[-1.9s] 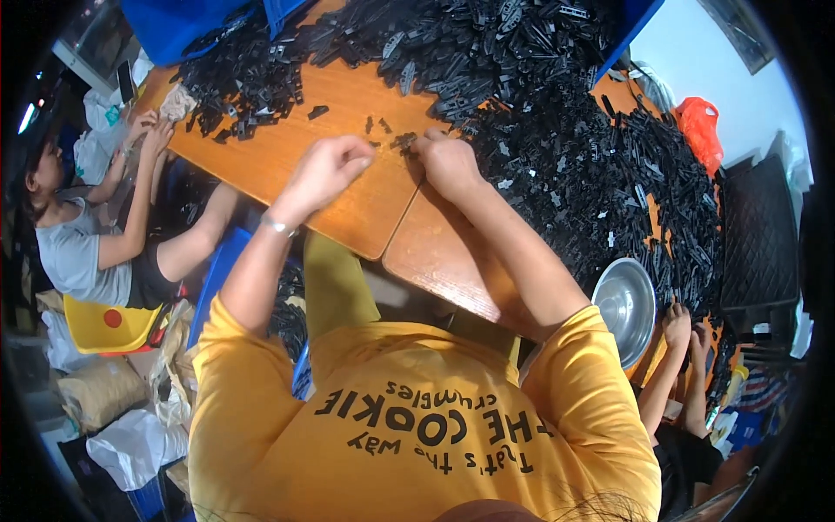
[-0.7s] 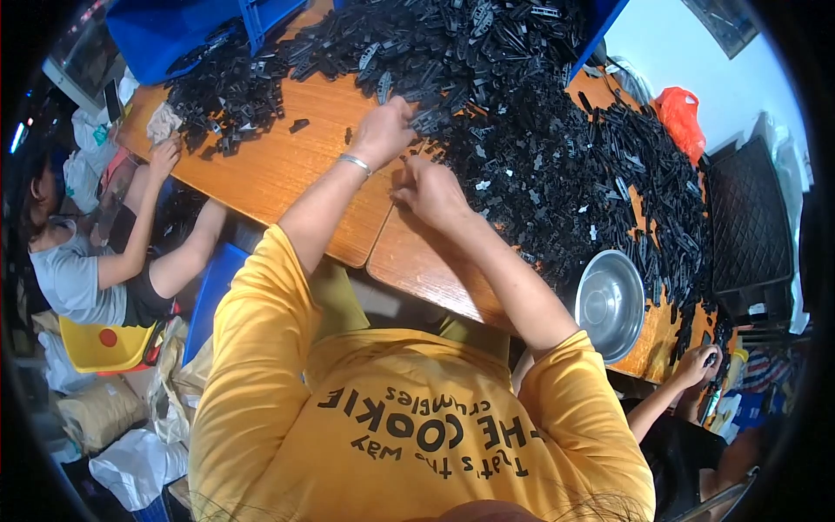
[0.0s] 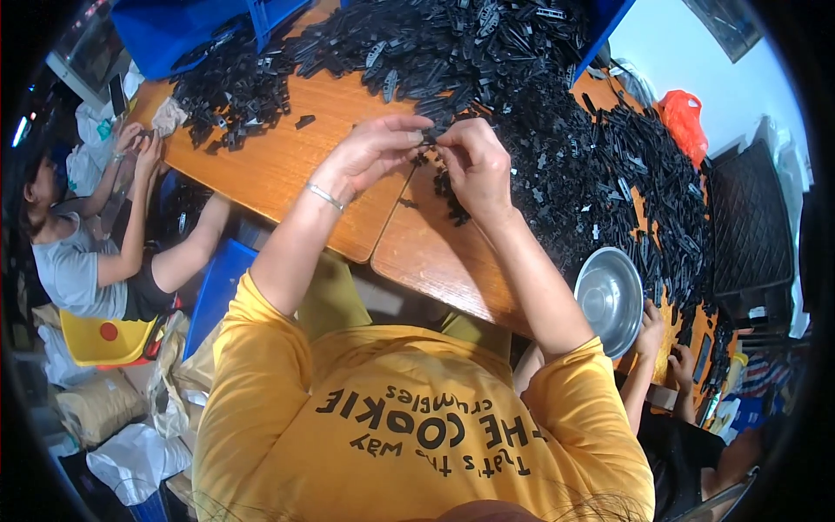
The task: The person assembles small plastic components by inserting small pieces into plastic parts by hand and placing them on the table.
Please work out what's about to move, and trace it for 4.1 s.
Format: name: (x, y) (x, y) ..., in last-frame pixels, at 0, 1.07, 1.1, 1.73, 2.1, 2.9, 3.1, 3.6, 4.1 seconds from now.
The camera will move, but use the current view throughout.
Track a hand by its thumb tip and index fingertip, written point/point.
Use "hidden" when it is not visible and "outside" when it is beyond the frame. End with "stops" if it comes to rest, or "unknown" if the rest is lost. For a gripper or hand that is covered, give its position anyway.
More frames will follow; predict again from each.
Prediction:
black oblong plastic part: (428, 134) (408, 144) (409, 145) (357, 188) hidden hidden hidden hidden hidden
black oblong plastic part: hidden hidden hidden hidden hidden (426, 112) (410, 114) (414, 127) (416, 134)
left hand: (415, 140)/(424, 126) (414, 159)/(422, 133) (415, 160)/(422, 133) (360, 203)/(365, 182) (304, 227)/(305, 212) (430, 128)/(417, 128) (412, 127)/(410, 118) (419, 143)/(419, 118) (411, 144)/(415, 125)
right hand: (444, 146)/(447, 140) (438, 155)/(439, 151) (438, 155)/(439, 151) (380, 206)/(391, 191) (411, 212)/(411, 203) (408, 221)/(421, 213) (430, 176)/(444, 175) (433, 142)/(439, 138) (430, 150)/(436, 148)

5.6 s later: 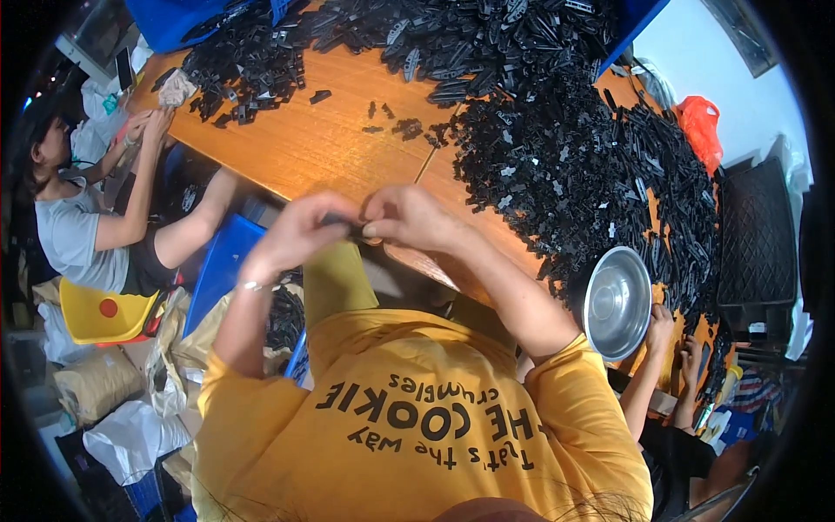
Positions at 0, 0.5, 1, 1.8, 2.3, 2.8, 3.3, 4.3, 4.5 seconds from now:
black oblong plastic part: hidden hidden (446, 84) (437, 113) (437, 119) (433, 126) (422, 153) hidden hidden
left hand: (339, 239)/(347, 224) (359, 138)/(359, 132) (438, 102)/(435, 94) (426, 120)/(428, 106) (441, 132)/(444, 113) (441, 142)/(447, 123) (419, 165)/(427, 143) (411, 69)/(403, 65) (415, 72)/(403, 69)
right hand: (370, 229)/(377, 214) (413, 141)/(413, 139) (419, 173)/(418, 165) (463, 135)/(467, 135) (463, 139)/(469, 133) (461, 141)/(459, 136) (423, 172)/(436, 157) (393, 159)/(391, 149) (392, 171)/(395, 161)

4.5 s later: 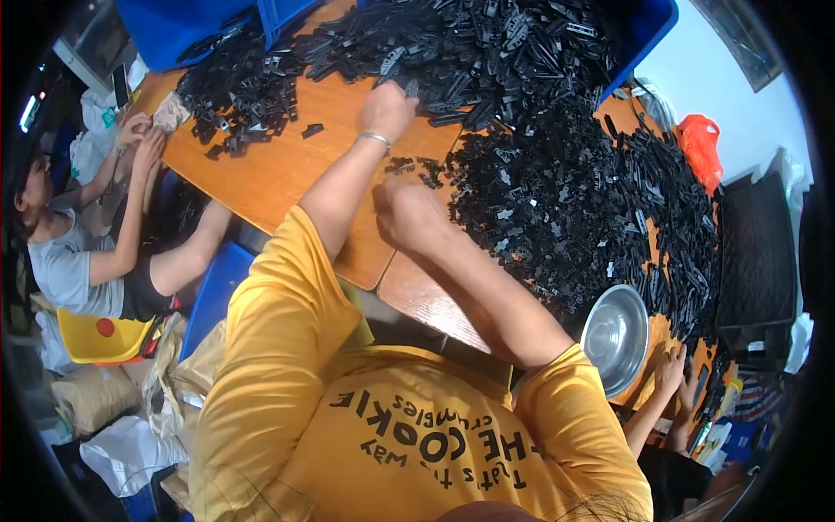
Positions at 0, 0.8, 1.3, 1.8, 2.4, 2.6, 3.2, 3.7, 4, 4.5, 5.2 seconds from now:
black oblong plastic part: (412, 90) (422, 140) (424, 158) (416, 170) (416, 189) (386, 211) hidden hidden hidden hidden hidden
black oblong plastic part: (391, 60) (391, 60) (391, 60) (391, 60) (391, 60) (391, 60) (391, 60) (395, 69) (389, 107) (396, 130) (401, 150)
small black insert piece: hidden (441, 153) (438, 157) (427, 170) hidden hidden hidden hidden hidden hidden hidden
left hand: (414, 104)/(401, 100) (419, 148)/(418, 132) (432, 167)/(437, 142) (428, 179)/(434, 155) (416, 194)/(422, 179) (378, 217)/(384, 202) (329, 157)/(327, 148) (396, 85)/(383, 71) (393, 116)/(386, 103) (397, 138)/(396, 117) (396, 146)/(401, 133)
right hand: (388, 211)/(391, 201) (446, 164)/(456, 161) (443, 169)/(454, 163) (444, 176)/(444, 175) (425, 194)/(431, 179) (387, 222)/(399, 207) (388, 153)/(391, 147) (394, 176)/(394, 172) (395, 179)/(405, 172) (425, 144)/(432, 137) (427, 157)/(432, 151)

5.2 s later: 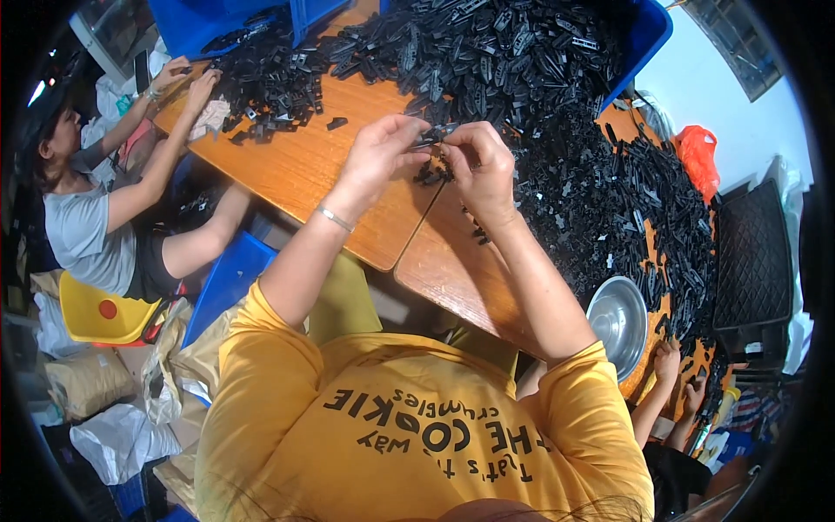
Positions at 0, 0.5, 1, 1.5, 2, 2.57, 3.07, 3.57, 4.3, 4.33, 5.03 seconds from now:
black oblong plastic part: (429, 136) (421, 146) (419, 145) (417, 152) (333, 246) hidden hidden hidden hidden hidden hidden
black oblong plastic part: hidden hidden hidden hidden hidden (399, 118) (396, 115) (389, 131) (412, 142) stops
left hand: (419, 137)/(424, 126) (401, 137)/(415, 127) (411, 153)/(424, 133) (415, 160)/(418, 139) (330, 248)/(336, 232) (392, 114)/(388, 110) (388, 117)/(382, 115) (382, 131)/(379, 123) (405, 143)/(413, 130) (406, 144)/(413, 130) (410, 158)/(413, 138)
right hand: (447, 147)/(453, 141) (438, 153)/(442, 147) (434, 160)/(438, 153) (431, 168)/(436, 159) (347, 255)/(362, 244) (387, 153)/(389, 144) (383, 156)/(383, 150) (389, 182)/(393, 174) (431, 150)/(438, 148) (430, 150)/(437, 148) (413, 170)/(426, 163)

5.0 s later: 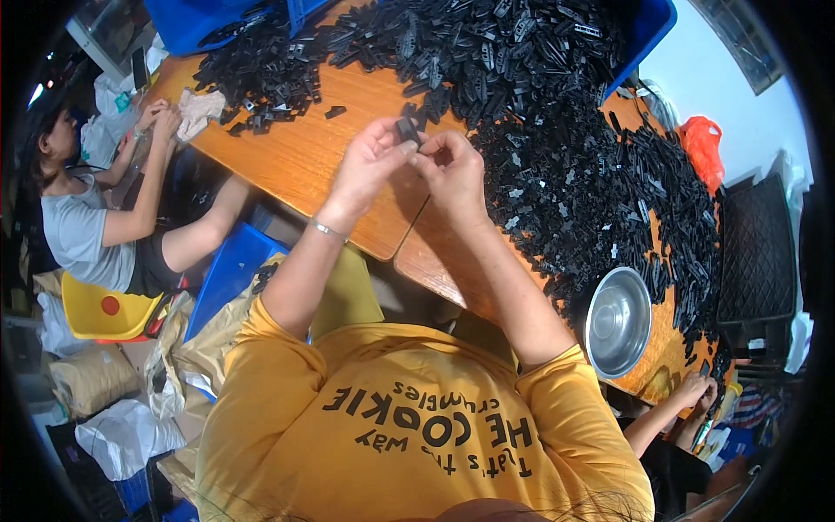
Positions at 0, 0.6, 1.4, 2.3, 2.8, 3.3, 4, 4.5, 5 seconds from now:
black oblong plastic part: hidden (407, 117) (404, 108) (419, 131) (416, 138) (358, 192) hidden hidden hidden
black oblong plastic part: hidden (421, 122) (421, 122) (421, 122) (421, 122) (421, 122) (421, 122) (430, 133) (415, 142)
left hand: (411, 145)/(413, 125) (269, 263)/(276, 249) (400, 119)/(394, 106) (412, 135)/(416, 120) (416, 152)/(414, 125) (362, 203)/(365, 184) (354, 163)/(349, 158) (427, 143)/(413, 135) (410, 149)/(408, 136)
right hand: (414, 157)/(426, 150) (384, 208)/(394, 204) (428, 156)/(427, 145) (438, 143)/(444, 140) (425, 158)/(434, 154) (357, 219)/(381, 213) (423, 181)/(422, 177) (427, 194)/(431, 184) (445, 165)/(448, 160)

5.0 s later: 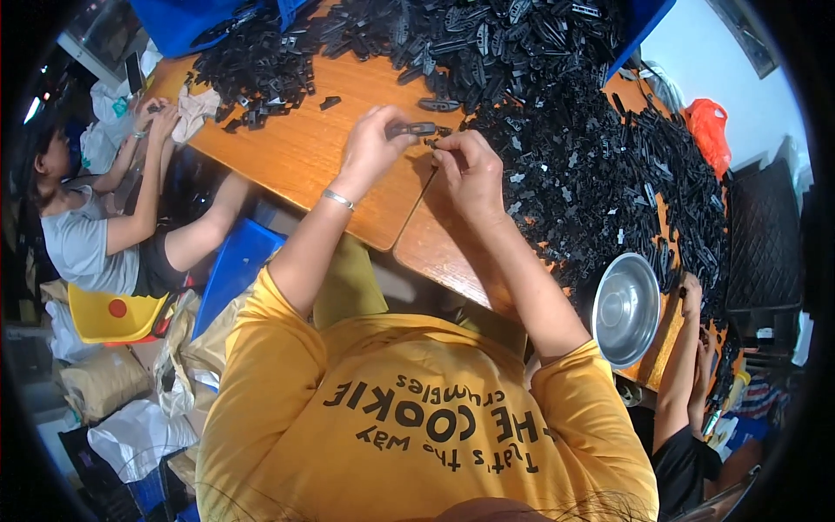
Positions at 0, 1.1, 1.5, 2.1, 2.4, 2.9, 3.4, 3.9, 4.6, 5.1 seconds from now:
black oblong plastic part: (412, 129) (422, 165) (412, 149) (400, 160) (355, 198) hidden hidden hidden hidden hidden
left hand: (408, 137)/(406, 124) (415, 159)/(428, 142) (404, 150)/(405, 131) (409, 172)/(403, 141) (355, 207)/(353, 181) (311, 281)/(311, 281) (324, 236)/(328, 239) (340, 204)/(345, 207) (387, 123)/(393, 112) (433, 119)/(426, 112)
right hand: (444, 152)/(447, 146) (434, 153)/(440, 147) (430, 154)/(437, 149) (401, 180)/(422, 166) (361, 221)/(379, 209) (396, 218)/(402, 214) (393, 219)/(396, 216) (391, 216)/(395, 212) (434, 163)/(442, 159) (419, 186)/(433, 179)

